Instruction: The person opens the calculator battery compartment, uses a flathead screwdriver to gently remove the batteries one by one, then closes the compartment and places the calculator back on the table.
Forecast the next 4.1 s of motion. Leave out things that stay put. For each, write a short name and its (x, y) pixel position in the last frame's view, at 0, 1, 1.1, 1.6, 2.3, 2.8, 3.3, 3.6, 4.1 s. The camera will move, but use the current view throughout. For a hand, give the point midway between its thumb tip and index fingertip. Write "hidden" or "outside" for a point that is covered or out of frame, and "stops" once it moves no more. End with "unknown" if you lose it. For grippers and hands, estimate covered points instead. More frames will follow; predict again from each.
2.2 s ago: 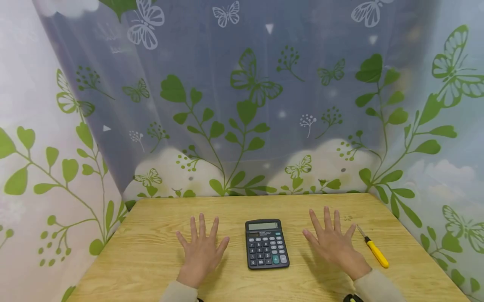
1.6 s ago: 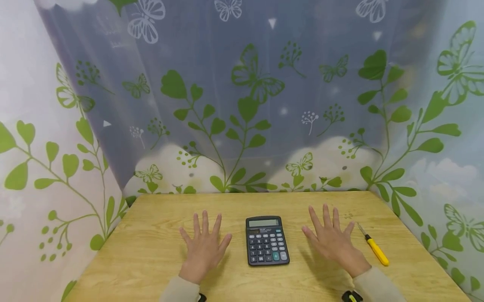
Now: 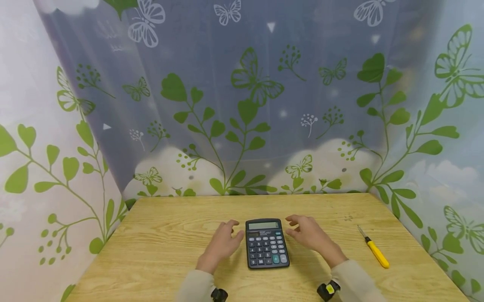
left hand: (242, 224) (245, 224) (245, 224) (247, 224) (247, 225) (247, 227) (248, 231) stops

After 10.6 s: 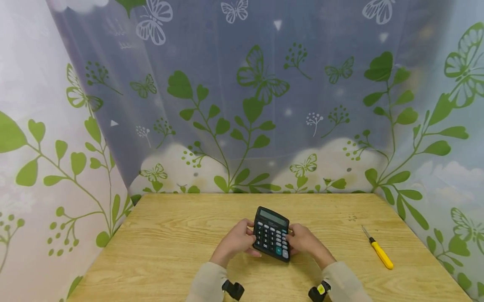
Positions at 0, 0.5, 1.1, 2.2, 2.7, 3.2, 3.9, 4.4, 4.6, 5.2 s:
black desktop calculator: (271, 234) (271, 232) (269, 231) (267, 232) (268, 235) (268, 235) (274, 233) (278, 235) (279, 237) (283, 241)
left hand: (256, 228) (255, 225) (253, 223) (254, 220) (258, 223) (260, 225) (269, 230) (276, 235) (279, 238) (283, 241)
right hand: (283, 229) (284, 228) (284, 228) (282, 226) (283, 222) (284, 219) (285, 212) (285, 214) (287, 216) (285, 221)

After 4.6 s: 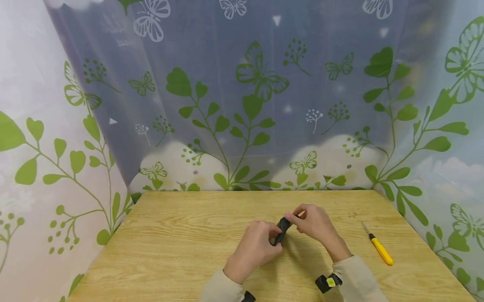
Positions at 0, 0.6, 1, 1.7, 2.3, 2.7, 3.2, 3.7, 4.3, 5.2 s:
black desktop calculator: (279, 234) (283, 238) (284, 239) (280, 244) (278, 247) (276, 246) (276, 245) (277, 245) (277, 249) (273, 250)
left hand: (279, 235) (283, 239) (285, 241) (280, 236) (265, 225) (262, 221) (260, 222) (261, 225) stops
right hand: (287, 213) (285, 218) (285, 220) (286, 221) (283, 220) (282, 219) (281, 218) (281, 217) (283, 225) (282, 226)

